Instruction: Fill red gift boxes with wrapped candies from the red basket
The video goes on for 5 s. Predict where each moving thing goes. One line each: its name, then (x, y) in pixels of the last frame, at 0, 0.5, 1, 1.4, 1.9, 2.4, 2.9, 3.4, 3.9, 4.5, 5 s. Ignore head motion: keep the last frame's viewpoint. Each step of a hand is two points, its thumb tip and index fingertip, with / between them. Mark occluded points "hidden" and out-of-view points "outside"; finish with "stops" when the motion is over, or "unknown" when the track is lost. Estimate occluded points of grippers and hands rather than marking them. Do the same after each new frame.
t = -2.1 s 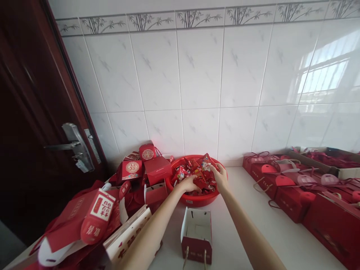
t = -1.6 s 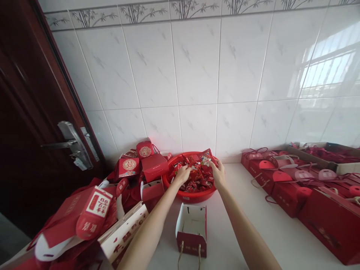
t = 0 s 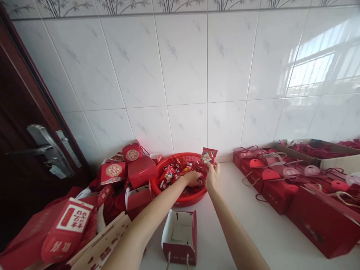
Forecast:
handful of red wrapped candy packets: (209, 157) (206, 157) (204, 159) (204, 161) (198, 167) (197, 169) (197, 168) (197, 170) (198, 171) (193, 171) (197, 170)
left hand: (200, 185)/(202, 182) (185, 172)/(186, 165) unknown
right hand: (208, 162)/(210, 162) (206, 163)/(207, 162) (200, 163)/(205, 162) (201, 161)/(202, 160) (195, 164)/(198, 168) (194, 165)/(197, 168) (194, 165)/(200, 170) (192, 169)/(194, 168) (190, 168)/(196, 171) stops

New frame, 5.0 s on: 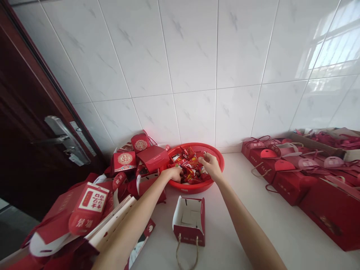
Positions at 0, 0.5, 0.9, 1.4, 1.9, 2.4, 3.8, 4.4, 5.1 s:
left hand: (180, 180)/(182, 177) (184, 163)/(190, 163) (192, 159)/(193, 154) (193, 175)/(189, 170) (195, 184)/(195, 169) (194, 176)/(194, 157) (185, 183)/(192, 179) (189, 157)/(191, 158) (186, 186)/(191, 184)
right hand: (198, 157)/(203, 161) (197, 156)/(203, 161) (196, 157)/(198, 161) (202, 152)/(208, 157) (201, 153)/(204, 151) (201, 154)/(203, 152) (198, 156)/(202, 158) stops

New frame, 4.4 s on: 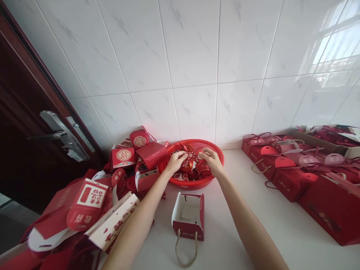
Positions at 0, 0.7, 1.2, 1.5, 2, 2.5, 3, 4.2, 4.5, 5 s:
red gift box with gold emblem and rope handles: (188, 217) (188, 217) (188, 217) (188, 217) (188, 217) (188, 217) (188, 217) (191, 220) (194, 217) (197, 217)
handful of red wrapped candy packets: (202, 157) (204, 156) (204, 156) (204, 156) (202, 158) (189, 197) (187, 208) hidden hidden hidden
left hand: (189, 154)/(191, 155) (185, 182)/(190, 180) (190, 162)/(192, 161) (188, 159)/(189, 156) (188, 155)/(187, 151) (174, 171)/(178, 165) (181, 197)/(186, 199) (181, 209)/(184, 208) (185, 211)/(192, 195) (191, 205)/(194, 196)
right hand: (198, 152)/(201, 155) (200, 150)/(204, 154) (201, 150)/(205, 153) (201, 150)/(205, 153) (198, 151)/(202, 154) (189, 195)/(190, 192) (189, 199)/(182, 206) (202, 215)/(198, 199) (201, 210)/(203, 190) (203, 211)/(195, 206)

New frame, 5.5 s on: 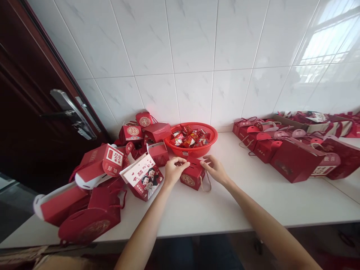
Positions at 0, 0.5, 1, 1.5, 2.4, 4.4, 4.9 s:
red gift box with gold emblem and rope handles: (192, 173) (191, 173) (191, 173) (191, 172) (221, 167) hidden hidden
left hand: (189, 163)/(187, 163) (187, 164)/(183, 159) (187, 161)/(185, 162) (171, 157)/(174, 151) (210, 162)/(209, 149) (125, 176)/(130, 175) (128, 170)/(125, 166)
right hand: (200, 161)/(201, 161) (200, 163)/(201, 163) (200, 164)/(198, 162) (204, 158)/(202, 153) (224, 145)/(224, 141) unknown

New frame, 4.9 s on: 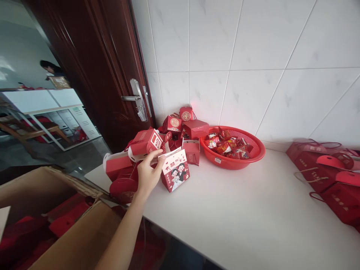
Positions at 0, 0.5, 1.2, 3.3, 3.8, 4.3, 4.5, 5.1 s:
red and white gift box with cartoon wedding couple: (175, 170) (212, 171) (221, 178) (235, 185) stops
left hand: (164, 156)/(163, 152) (203, 155)/(207, 159) (220, 163)/(217, 160) (231, 145)/(231, 148) (227, 162)/(227, 159) unknown

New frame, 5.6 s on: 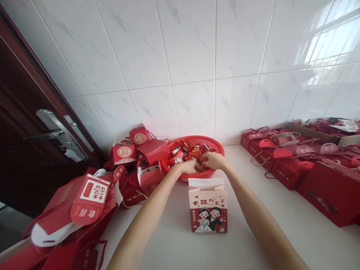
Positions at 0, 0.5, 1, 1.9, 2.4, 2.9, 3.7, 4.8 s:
small red and white candy packet: hidden hidden hidden hidden hidden hidden (194, 147) (210, 139)
left hand: (196, 175)/(197, 178) (197, 174)/(200, 176) (196, 175)/(200, 175) (192, 154)/(195, 149) (195, 165)/(202, 162) (198, 174)/(197, 171) (192, 143)/(195, 149) (206, 160)/(210, 159)
right hand: (206, 163)/(201, 163) (204, 168)/(203, 168) (205, 152)/(204, 153) (206, 149)/(205, 149) (205, 154)/(201, 153) (207, 161)/(202, 158) (197, 149)/(201, 149) (209, 144)/(214, 141)

